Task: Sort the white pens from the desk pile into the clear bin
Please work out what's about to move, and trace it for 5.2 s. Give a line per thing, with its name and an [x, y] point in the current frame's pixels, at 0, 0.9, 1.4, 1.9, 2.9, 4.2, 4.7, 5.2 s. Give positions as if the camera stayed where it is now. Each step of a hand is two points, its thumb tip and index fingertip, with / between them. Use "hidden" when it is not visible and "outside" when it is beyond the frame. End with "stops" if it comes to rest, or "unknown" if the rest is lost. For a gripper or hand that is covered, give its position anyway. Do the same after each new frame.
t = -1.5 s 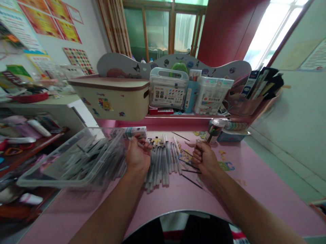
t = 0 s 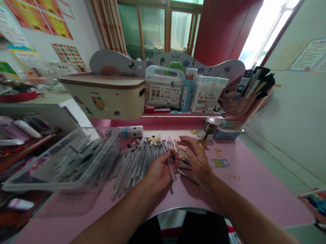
translucent white pen: [171, 169] [77, 133] hidden hidden hidden hidden hidden hidden
thin black pen refill: [170, 161] [83, 131] hidden hidden hidden hidden hidden hidden
thin black pen refill: [188, 178] [188, 178] [188, 178] [188, 178] [182, 175] hidden [181, 154] [181, 147]
empty white pen barrel: [173, 143] [173, 143] [173, 143] [173, 143] [173, 143] [172, 135] [170, 146] [175, 154]
left hand: [170, 153]/[172, 150] [81, 137]/[74, 141] unknown
right hand: [186, 149]/[181, 140] [187, 151]/[183, 149] [184, 155]/[182, 157] [185, 160]/[183, 161] [183, 183]/[182, 161] [187, 160]/[184, 160] [187, 159]/[186, 159] [185, 152]/[181, 149]

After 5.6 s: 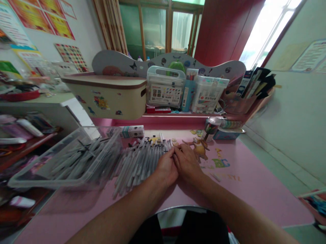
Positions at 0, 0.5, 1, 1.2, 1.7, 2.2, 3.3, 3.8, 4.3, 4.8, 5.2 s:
empty white pen barrel: [172, 146] [171, 146] [136, 128] hidden hidden hidden hidden hidden hidden hidden hidden
translucent white pen: hidden hidden [175, 153] [175, 153] [175, 153] [175, 153] [175, 153] [175, 152] [171, 145] [170, 147] [171, 148]
left hand: [176, 147]/[181, 146] [173, 147]/[174, 147] [135, 140]/[136, 137] [128, 147]/[131, 145] [132, 145]/[134, 144] [191, 180]/[191, 180] [133, 148]/[136, 145] [130, 150]/[133, 153] [177, 146]/[170, 141] [178, 150]/[179, 151] [177, 151]/[178, 151]
right hand: [175, 155]/[172, 153] [185, 147]/[179, 144] [194, 147]/[190, 146] [204, 162]/[202, 163] [203, 174]/[201, 175] [198, 170]/[196, 171] [168, 140]/[163, 139] [179, 158]/[179, 157] [177, 157]/[176, 152] [177, 157]/[169, 152] [177, 156]/[169, 149]

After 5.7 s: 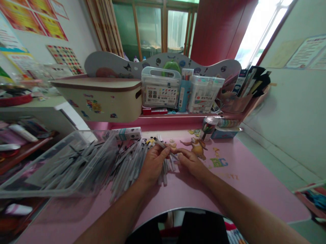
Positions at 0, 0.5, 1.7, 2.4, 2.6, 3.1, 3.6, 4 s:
translucent white pen: [164, 146] [168, 169] [165, 150] [163, 149] [164, 149] [156, 146] [130, 141] [161, 151]
thin black pen refill: hidden hidden hidden hidden hidden [172, 152] [179, 139] [172, 154]
left hand: [171, 148]/[171, 148] [177, 160]/[176, 158] [165, 144]/[169, 147] [165, 144]/[168, 147] [166, 144]/[168, 147] [157, 141]/[161, 146] [141, 136]/[142, 137] [162, 144]/[165, 151]
right hand: [177, 156]/[172, 154] [183, 148]/[187, 159] [181, 150]/[181, 154] [178, 153]/[179, 154] [180, 149]/[179, 158] [183, 159]/[181, 154] [184, 146]/[183, 152] [180, 157]/[178, 154]

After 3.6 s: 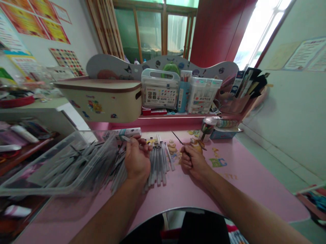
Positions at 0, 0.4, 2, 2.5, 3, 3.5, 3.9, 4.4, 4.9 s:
translucent white pen: [130, 140] [160, 150] hidden hidden [80, 149] hidden hidden hidden hidden
thin black pen refill: [178, 139] [171, 154] hidden hidden hidden hidden hidden hidden hidden
translucent white pen: hidden hidden [170, 157] [170, 157] [171, 152] [177, 143] [166, 151] [163, 150] [160, 178]
left hand: [140, 136]/[142, 137] [162, 144]/[164, 151] unknown
right hand: [183, 146]/[183, 152] [179, 157]/[177, 154] [185, 156]/[179, 149] [178, 162]/[171, 161] [175, 163]/[174, 164] [183, 157]/[177, 151] [175, 160]/[171, 164] [172, 161]/[172, 169] [180, 151]/[176, 155]

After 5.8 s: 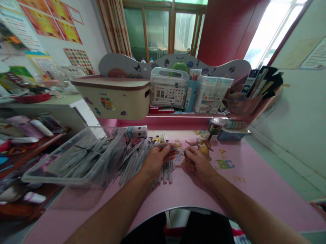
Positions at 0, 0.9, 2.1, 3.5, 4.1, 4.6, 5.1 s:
translucent white pen: [169, 147] [169, 147] [161, 144] [175, 168] [166, 148] [78, 132] [96, 144]
left hand: [173, 144]/[174, 147] [173, 145]/[173, 147] [167, 142]/[169, 146] [177, 156]/[181, 154] [173, 148]/[173, 149] [96, 133]/[96, 131] [102, 145]/[101, 139]
right hand: [185, 151]/[188, 155] [184, 154]/[186, 153] [189, 156]/[186, 153] [183, 161]/[176, 155] [188, 155]/[184, 150] stops

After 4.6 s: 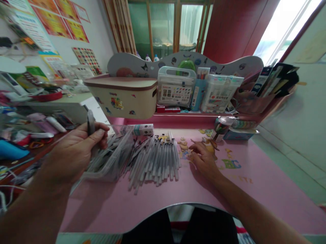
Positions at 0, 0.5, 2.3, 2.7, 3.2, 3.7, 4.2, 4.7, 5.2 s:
translucent white pen: [92, 130] [107, 141] hidden hidden hidden hidden hidden hidden hidden
translucent white pen: hidden hidden [177, 154] [177, 154] [177, 154] [175, 153] [176, 170] [174, 159] [174, 151]
left hand: [107, 131]/[107, 130] [113, 143]/[112, 137] [183, 155]/[183, 156] [185, 155]/[183, 157] [186, 156]/[184, 158] [184, 156]/[183, 157] [182, 153]/[176, 146] [183, 159]/[185, 156] [178, 147]/[179, 149]

